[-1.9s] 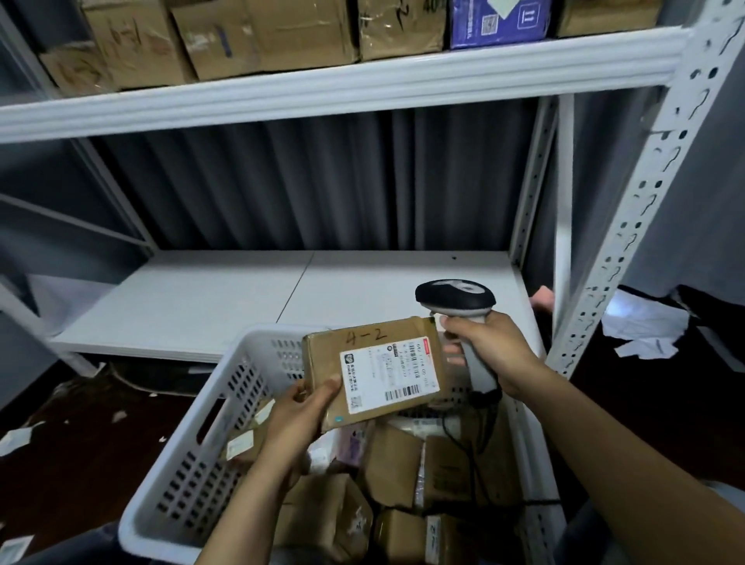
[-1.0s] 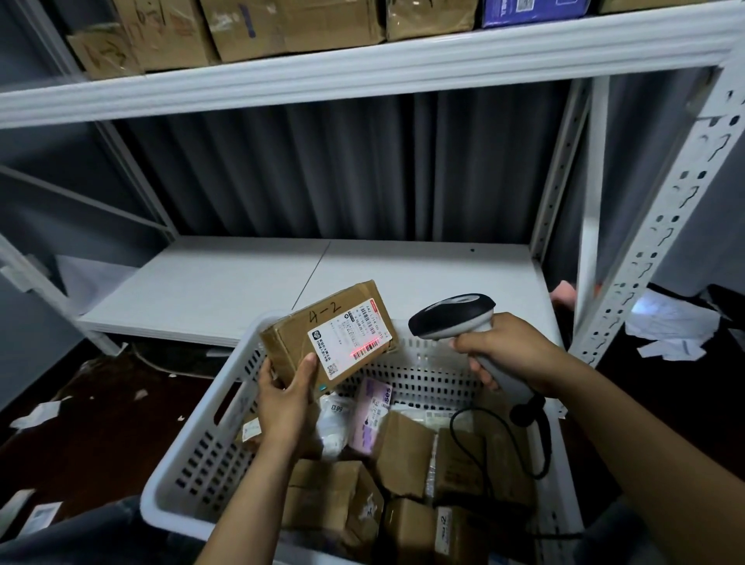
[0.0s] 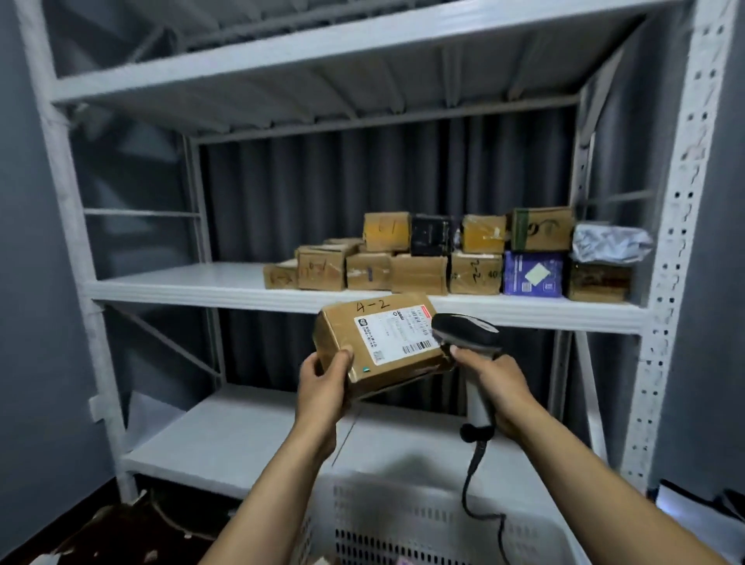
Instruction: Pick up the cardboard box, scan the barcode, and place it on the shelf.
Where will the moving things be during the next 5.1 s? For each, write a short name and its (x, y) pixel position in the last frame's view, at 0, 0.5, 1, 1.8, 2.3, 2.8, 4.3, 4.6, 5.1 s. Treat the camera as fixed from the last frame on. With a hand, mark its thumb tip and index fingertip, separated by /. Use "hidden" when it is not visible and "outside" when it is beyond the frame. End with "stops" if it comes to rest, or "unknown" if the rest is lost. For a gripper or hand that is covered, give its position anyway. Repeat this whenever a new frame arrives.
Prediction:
handheld barcode scanner: (469, 348) (431, 280) (404, 226) (440, 223) (448, 230) (455, 243) outside (452, 554) (481, 522)
cardboard box marked 4-2: (382, 344) (357, 284) (352, 242) (371, 237) (383, 241) (384, 240) hidden hidden hidden
left hand: (350, 347)/(343, 346) (354, 308)/(302, 264) (350, 262)/(328, 211) (395, 246)/(360, 214) (396, 243)/(369, 216) (388, 251)/(373, 220) outside outside (403, 518)/(383, 517)
right hand: (450, 348)/(451, 344) (410, 281)/(416, 273) (386, 227)/(391, 224) (425, 225)/(428, 223) (431, 232)/(436, 235) (440, 249)/(446, 259) outside outside (462, 526)/(459, 527)

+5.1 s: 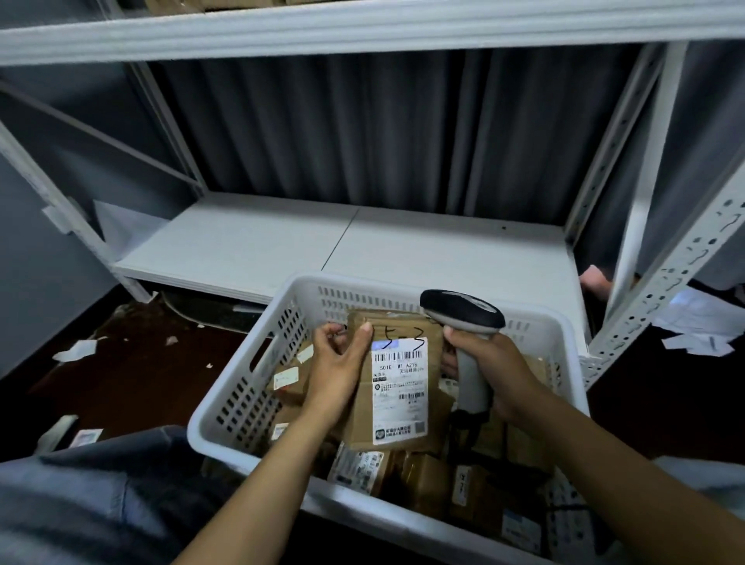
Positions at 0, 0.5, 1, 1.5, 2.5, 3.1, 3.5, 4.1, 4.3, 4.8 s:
handheld barcode scanner: (466, 327) (476, 321) (470, 330) (471, 324) outside outside outside outside outside outside
cardboard box marked 5-3: (393, 380) (385, 357) (362, 352) (372, 341) outside outside outside outside outside outside
left hand: (368, 325)/(347, 323) (384, 376)/(348, 313) (368, 370)/(323, 315) (367, 350)/(329, 309) outside outside outside outside outside outside
right hand: (440, 332)/(438, 332) (451, 325)/(455, 341) (452, 340)/(461, 359) (452, 333)/(460, 351) outside outside outside outside outside outside

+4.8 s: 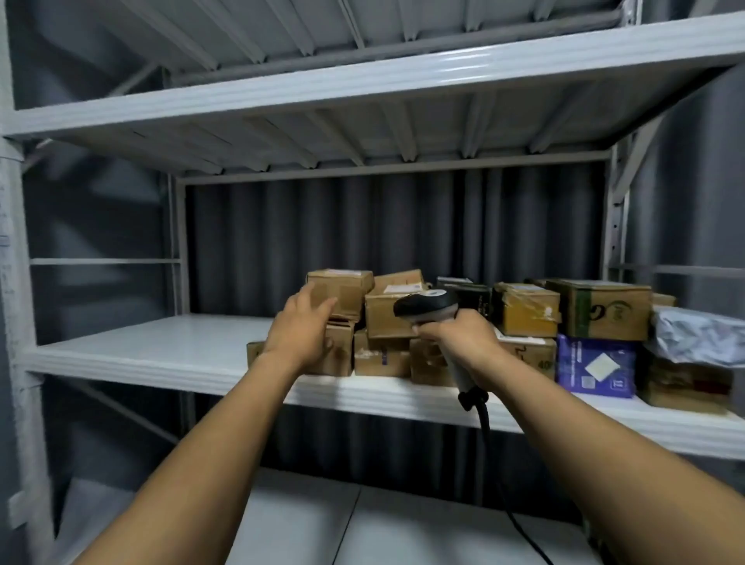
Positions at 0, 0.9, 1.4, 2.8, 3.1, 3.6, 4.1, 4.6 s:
handheld barcode scanner: (433, 318) outside outside outside outside outside outside outside
left hand: (327, 332)/(334, 290) outside outside outside outside outside outside outside
right hand: (415, 328)/(421, 331) outside outside outside outside outside outside outside

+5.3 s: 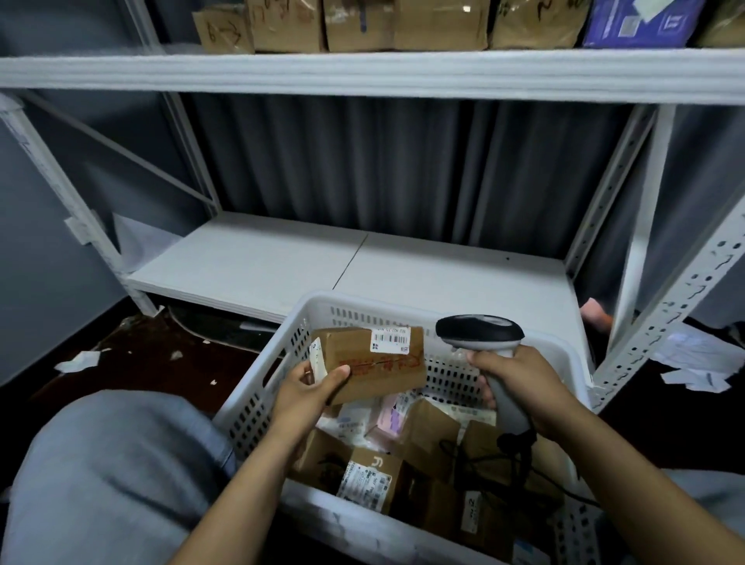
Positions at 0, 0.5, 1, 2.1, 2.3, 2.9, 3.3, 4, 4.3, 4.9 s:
handheld barcode scanner: (487, 346) (431, 209) outside outside outside outside outside outside (427, 222) (421, 381)
slim cardboard box with red print: (369, 362) (322, 223) outside outside outside outside outside outside outside hidden
left hand: (351, 366)/(336, 364) (293, 217)/(259, 210) outside outside outside outside outside (258, 73)/(262, 42) (323, 252)/(330, 230) (325, 423)/(332, 404)
right hand: (468, 355)/(474, 373) (406, 230)/(418, 239) outside outside outside outside outside (348, 18)/(368, 33) (416, 251)/(431, 257) (414, 400)/(423, 407)

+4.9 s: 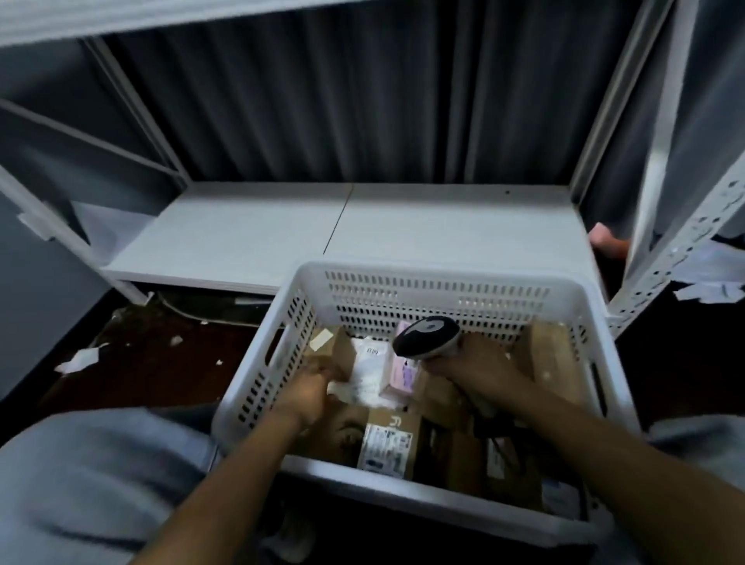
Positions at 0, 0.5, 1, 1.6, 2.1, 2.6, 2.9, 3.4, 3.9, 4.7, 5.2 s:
handheld barcode scanner: (432, 343) (395, 338) (448, 318) (500, 304) (504, 297) (502, 291) (492, 296) (458, 327) (457, 339) (489, 297) outside
cardboard box with black eyelash logo: (334, 431) (332, 431) (364, 362) (411, 337) (412, 329) (405, 347) (406, 346) (367, 346) (372, 371) (363, 326) (28, 40)
left hand: (335, 394)/(341, 374) (337, 419)/(323, 392) (350, 359)/(327, 314) (404, 412)/(316, 297) (401, 394)/(345, 290) (373, 345)/(343, 304) (368, 354)/(340, 312) (336, 337)/(313, 318) (341, 345)/(329, 326) (308, 310)/(303, 302) (18, 73)/outside
right hand: (427, 364)/(438, 369) (390, 358)/(403, 368) (430, 328)/(435, 336) (476, 298)/(470, 296) (478, 291)/(467, 289) (476, 288)/(471, 297) (463, 298)/(464, 299) (449, 352)/(460, 359) (464, 364)/(475, 359) (473, 325)/(479, 338) (231, 29)/(248, 52)

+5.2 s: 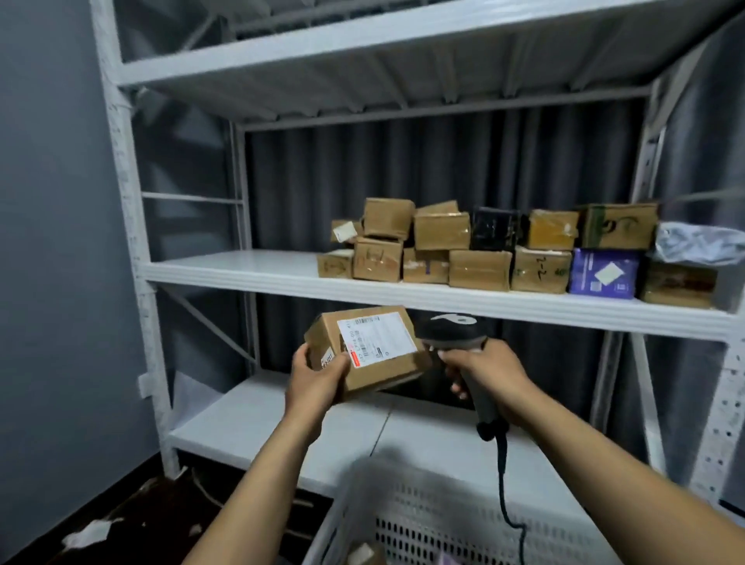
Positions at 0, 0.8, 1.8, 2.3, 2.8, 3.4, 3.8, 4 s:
handheld barcode scanner: (459, 343) (401, 226) (381, 232) (370, 244) (369, 242) (374, 243) (411, 282) (443, 344)
cardboard box with black eyelash logo: (368, 348) (321, 216) (285, 228) (292, 254) (304, 249) (306, 249) (307, 256) (307, 256)
left hand: (346, 352)/(317, 339) (331, 228)/(287, 194) (298, 229)/(254, 212) (302, 260)/(257, 238) (320, 263)/(288, 241) (310, 264)/(296, 236) (345, 299)/(340, 271) (368, 355)/(366, 324)
right hand: (440, 356)/(443, 363) (391, 236)/(395, 243) (370, 241)/(375, 246) (362, 253)/(367, 255) (363, 252)/(367, 254) (368, 253)/(372, 255) (403, 296)/(411, 300) (439, 360)/(446, 368)

